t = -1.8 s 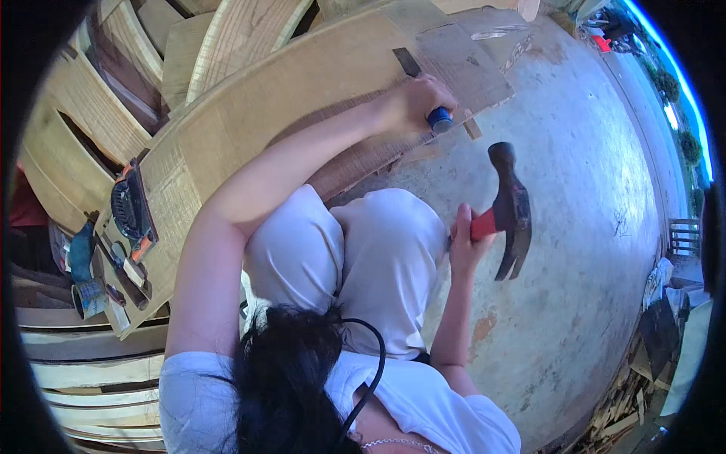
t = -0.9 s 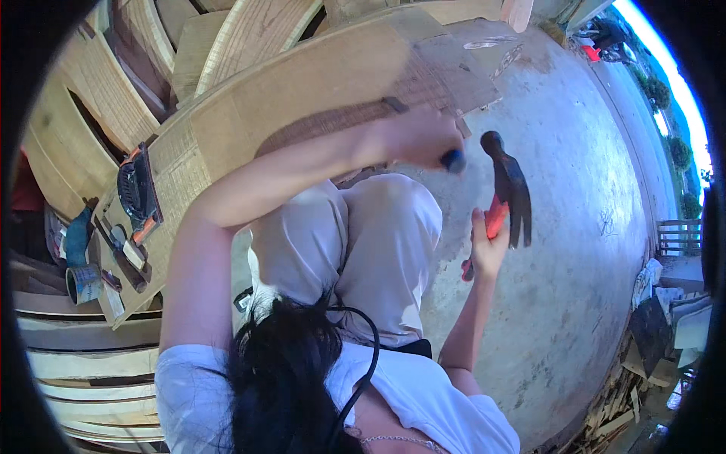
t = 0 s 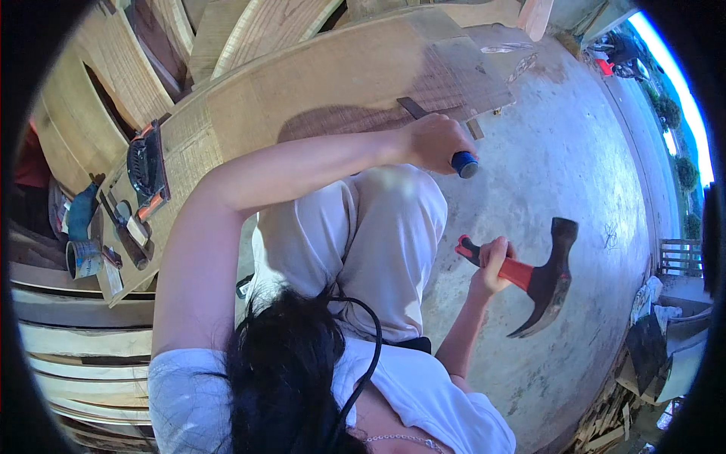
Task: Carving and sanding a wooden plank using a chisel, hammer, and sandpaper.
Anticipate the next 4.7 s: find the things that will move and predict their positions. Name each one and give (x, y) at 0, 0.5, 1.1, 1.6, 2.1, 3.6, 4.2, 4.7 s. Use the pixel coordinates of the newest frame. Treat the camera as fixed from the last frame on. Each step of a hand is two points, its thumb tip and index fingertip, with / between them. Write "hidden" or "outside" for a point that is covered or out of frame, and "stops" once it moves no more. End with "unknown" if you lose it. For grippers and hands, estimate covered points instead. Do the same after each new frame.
blue-handled chisel: (436, 132) (435, 135) (420, 111) (408, 91) (387, 71) (446, 134) (438, 134) (425, 127)
claw hammer with red and black handle: (516, 271) (505, 261) (509, 264) (497, 221) (463, 164) (545, 229) (556, 264) (543, 261)
left hand: (458, 165)/(463, 163) (458, 170)/(459, 167) (446, 144)/(448, 141) (433, 121)/(435, 115) (418, 100)/(421, 94) (480, 174)/(475, 166) (467, 171)/(471, 169) (453, 163)/(456, 160)
right hand: (498, 236)/(489, 255) (489, 226)/(480, 245) (491, 234)/(478, 247) (466, 195)/(458, 208) (451, 158)/(453, 167) (522, 208)/(517, 221) (537, 229)/(529, 243) (527, 233)/(520, 247)

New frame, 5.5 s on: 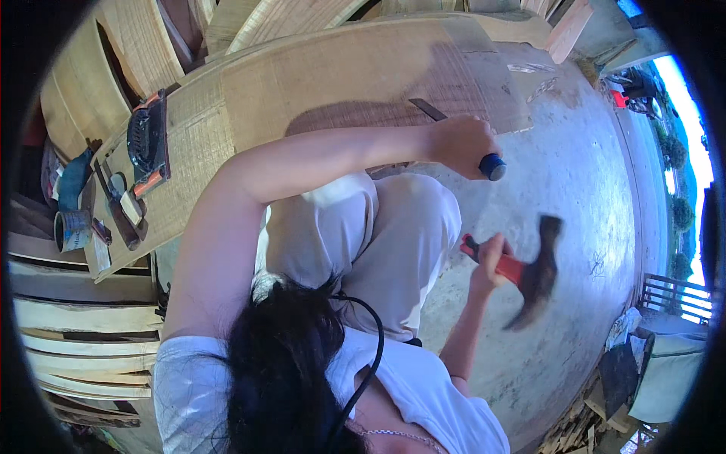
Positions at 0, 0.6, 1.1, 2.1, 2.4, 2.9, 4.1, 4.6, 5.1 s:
blue-handled chisel: (453, 132) (449, 124) (443, 119) (438, 113) (430, 105) (376, 41) (359, 64) (294, 116) (384, 85)
claw hammer with red and black handle: (510, 268) (510, 264) (488, 233) (483, 237) (486, 227) (493, 192) (454, 127) (462, 124) (496, 100)
left hand: (486, 172)/(479, 164) (484, 162)/(477, 155) (478, 156)/(473, 150) (467, 154)/(470, 147) (471, 143)/(474, 135) outside/(361, 18) (317, 30)/(314, 46) (345, 135)/(333, 130) (419, 112)/(431, 95)
right hand: (493, 231)/(481, 243) (493, 235)/(483, 239) (471, 222)/(470, 235) (469, 216)/(471, 224) (474, 215)/(476, 222) (476, 185)/(470, 204) (446, 133)/(452, 142) (450, 131)/(459, 139) (473, 94)/(483, 102)

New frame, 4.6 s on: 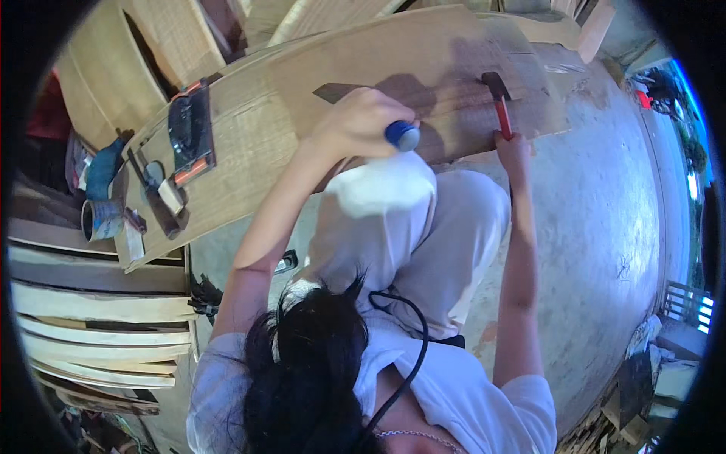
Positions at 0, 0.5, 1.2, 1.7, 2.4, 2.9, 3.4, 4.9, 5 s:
blue-handled chisel: (358, 109) (444, 85) (459, 70) (457, 81) (431, 79) (414, 80) (395, 81) (456, 64) (455, 65)
claw hammer with red and black handle: (505, 125) (541, 105) (602, 104) (587, 127) (575, 130) (557, 121) (528, 113) (584, 122) (589, 126)
left hand: (410, 132)/(397, 126) (477, 113)/(488, 98) (515, 65)/(498, 57) (511, 84)/(500, 70) (486, 73)/(471, 60) (468, 72)/(458, 64) (456, 67)/(442, 61) (508, 74)/(499, 62) (503, 71)/(494, 59)
right hand: (493, 132)/(502, 140) (520, 98)/(528, 105) (583, 93)/(580, 105) (589, 111)/(573, 122) (572, 116)/(560, 132) (564, 100)/(554, 119) (531, 91)/(527, 113) (588, 103)/(575, 117) (593, 108)/(579, 120)

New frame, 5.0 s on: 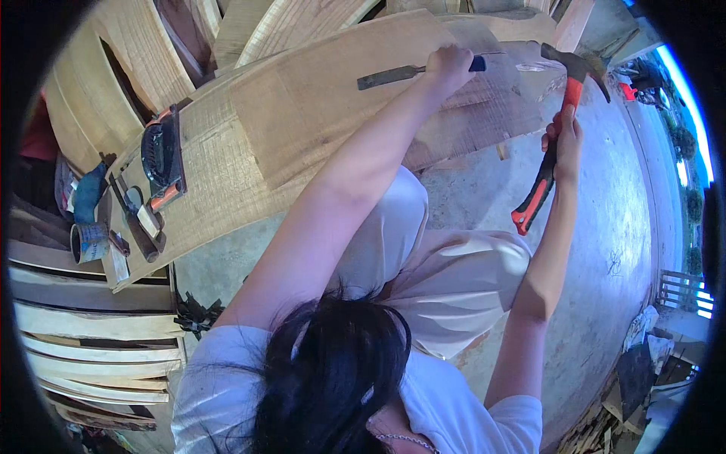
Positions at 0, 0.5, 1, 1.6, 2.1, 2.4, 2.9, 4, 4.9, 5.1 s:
blue-handled chisel: (421, 70) (411, 70) (386, 64) (342, 77) (324, 79) (300, 83) (295, 71) (397, 52) (362, 57) (357, 53)
claw hammer with red and black handle: (564, 123) (540, 122) (519, 99) (468, 72) (463, 67) (428, 69) (449, 68) (542, 98) (497, 91) (478, 84)
left hand: (471, 72)/(462, 61) (465, 63)/(447, 51) (442, 51)/(429, 43) (408, 63)/(395, 55) (382, 53)/(363, 45) (360, 52)/(337, 50) (354, 38)/(335, 36) (455, 50)/(438, 41) (423, 46)/(411, 40) (409, 44)/(395, 36)
right hand: (567, 102)/(553, 117) (536, 99)/(529, 121) (505, 78)/(503, 100) (455, 55)/(462, 76) (446, 42)/(443, 64) (412, 48)/(416, 70) (437, 45)/(437, 66) (547, 70)/(531, 87) (491, 59)/(488, 84) (475, 52)/(469, 76)

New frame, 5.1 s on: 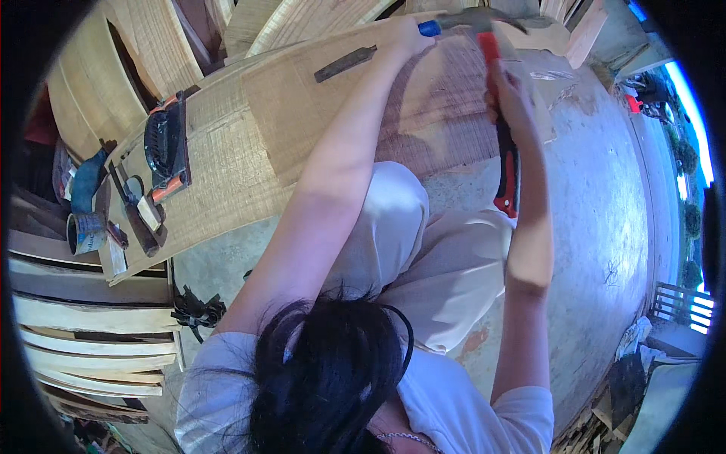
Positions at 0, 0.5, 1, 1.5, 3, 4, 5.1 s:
blue-handled chisel: (375, 50) (337, 57) (322, 59) (305, 61) (403, 51) (376, 42) (321, 50)
claw hammer with red and black handle: (500, 93) (477, 64) (467, 55) (444, 67) (557, 110) (524, 83) (483, 58)
left hand: (429, 45)/(415, 36) (396, 38)/(376, 33) (376, 36)/(356, 32) (355, 30)/(336, 28) (464, 60)/(449, 57) (436, 37)/(421, 30) (383, 23)/(365, 22)
right hand: (500, 60)/(491, 84) (468, 41)/(465, 68) (456, 24)/(452, 48) (434, 30)/(430, 53) (564, 86)/(548, 101) (521, 55)/(511, 75) (479, 40)/(474, 64)

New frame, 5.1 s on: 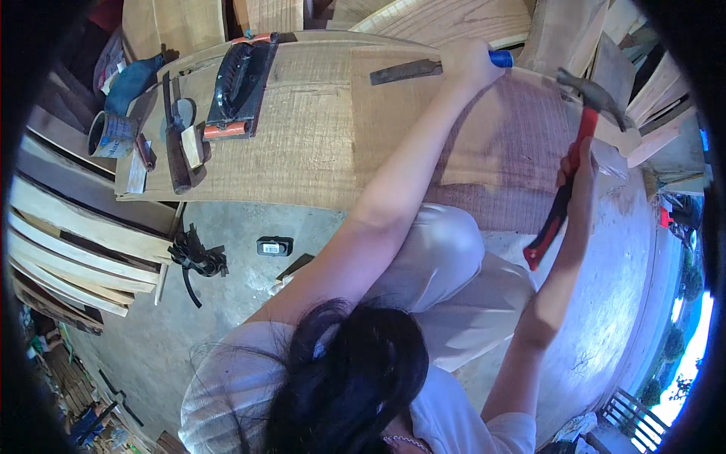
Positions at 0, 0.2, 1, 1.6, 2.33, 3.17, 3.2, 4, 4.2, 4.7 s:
blue-handled chisel: (441, 66) (434, 68) (389, 70) (310, 59) (283, 99) (297, 95) stops
claw hammer with red and black handle: (577, 157) (550, 155) (561, 172) (568, 187) (572, 203) (582, 194) stops
left hand: (510, 75)/(493, 64) (501, 75)/(484, 65) (463, 68)/(439, 55) (324, 50)/(310, 35) (313, 60)/(303, 47) (298, 114)/(299, 100) (292, 117)/(295, 105) (180, 150)/(160, 154) (164, 146)/(157, 154) (139, 149)/(124, 162)
right hand: (582, 140)/(567, 156) (559, 131)/(546, 151) (566, 147)/(551, 164) (571, 167)/(562, 178) (574, 191)/(577, 196) (568, 170)/(581, 163) (566, 169)/(579, 162) (552, 164)/(559, 156) stops

